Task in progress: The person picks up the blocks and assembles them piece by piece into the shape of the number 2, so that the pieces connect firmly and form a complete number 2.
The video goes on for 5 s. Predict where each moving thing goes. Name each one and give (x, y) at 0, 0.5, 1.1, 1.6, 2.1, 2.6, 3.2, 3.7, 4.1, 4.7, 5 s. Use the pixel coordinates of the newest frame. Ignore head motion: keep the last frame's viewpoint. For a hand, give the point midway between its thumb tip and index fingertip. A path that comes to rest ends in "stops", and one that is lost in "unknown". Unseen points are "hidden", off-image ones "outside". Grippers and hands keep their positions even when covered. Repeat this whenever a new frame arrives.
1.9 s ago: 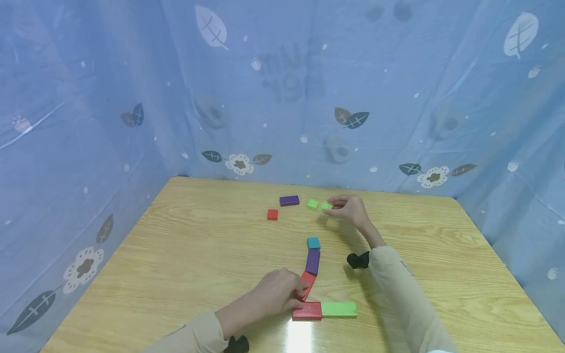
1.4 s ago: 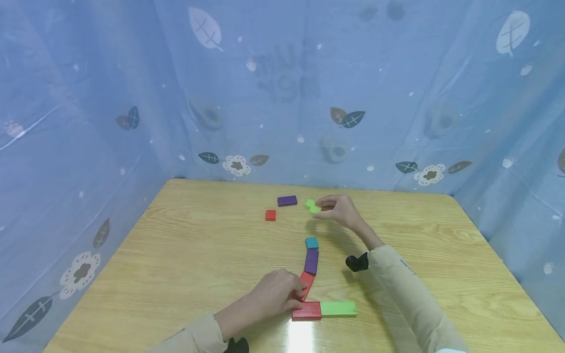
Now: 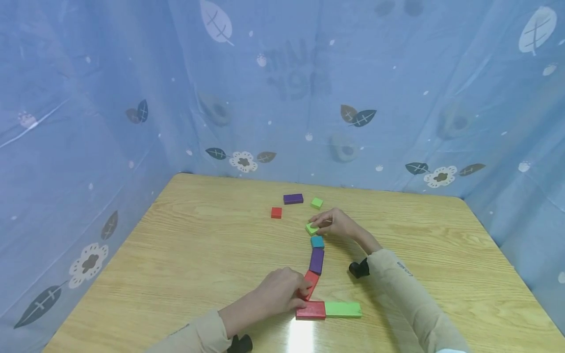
right hand: (316, 232) (316, 233) (320, 225) (331, 197) (327, 192) (322, 199) (320, 204) (322, 196) (320, 195) (314, 201) (311, 212)

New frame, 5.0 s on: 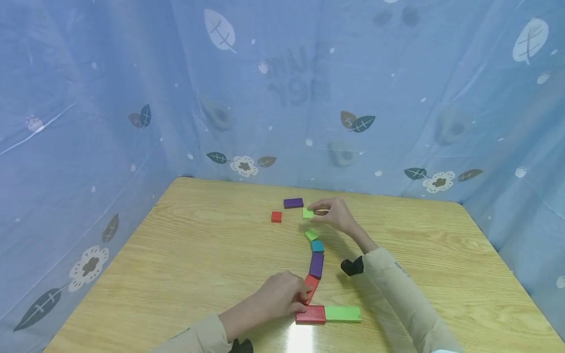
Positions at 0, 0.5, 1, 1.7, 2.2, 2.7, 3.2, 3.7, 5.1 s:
small green square block: (308, 213) (302, 225) stops
purple rectangular block: (293, 203) (293, 203) (293, 203) (293, 203) (293, 203) (293, 203) (295, 204) (301, 202) (284, 224)
right hand: (311, 216) (305, 225) (306, 226) (304, 227) (312, 208) (306, 199) (303, 205) (306, 205) (289, 226)

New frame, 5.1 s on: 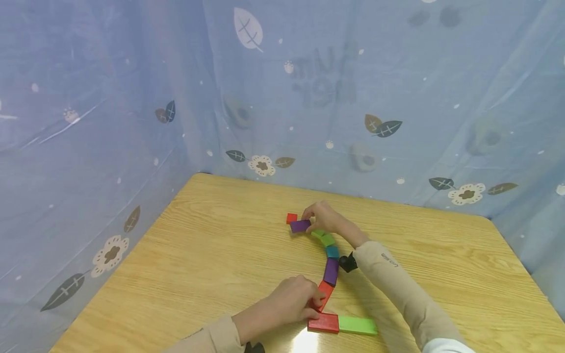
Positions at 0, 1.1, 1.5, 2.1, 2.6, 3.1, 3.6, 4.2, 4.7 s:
left hand: (322, 316) (322, 315) (322, 315) (323, 315) (323, 317) (326, 311) (289, 200) (289, 217) (290, 221)
right hand: (305, 229) (305, 227) (327, 209) (379, 290) (364, 327) stops

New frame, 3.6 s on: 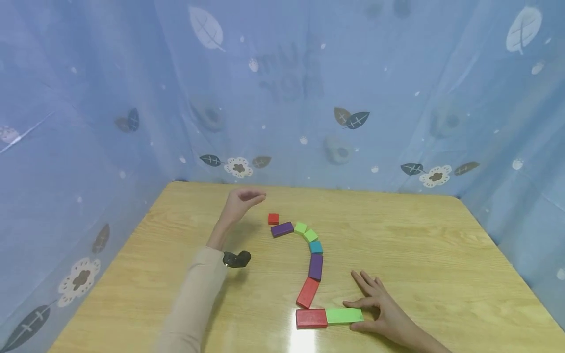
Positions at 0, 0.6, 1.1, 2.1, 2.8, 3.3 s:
small red square block: (273, 219) (273, 219) (274, 220) (253, 203) (249, 221) (261, 237)
left hand: (268, 200) (270, 217) (271, 220) (252, 205) (249, 223) (263, 239)

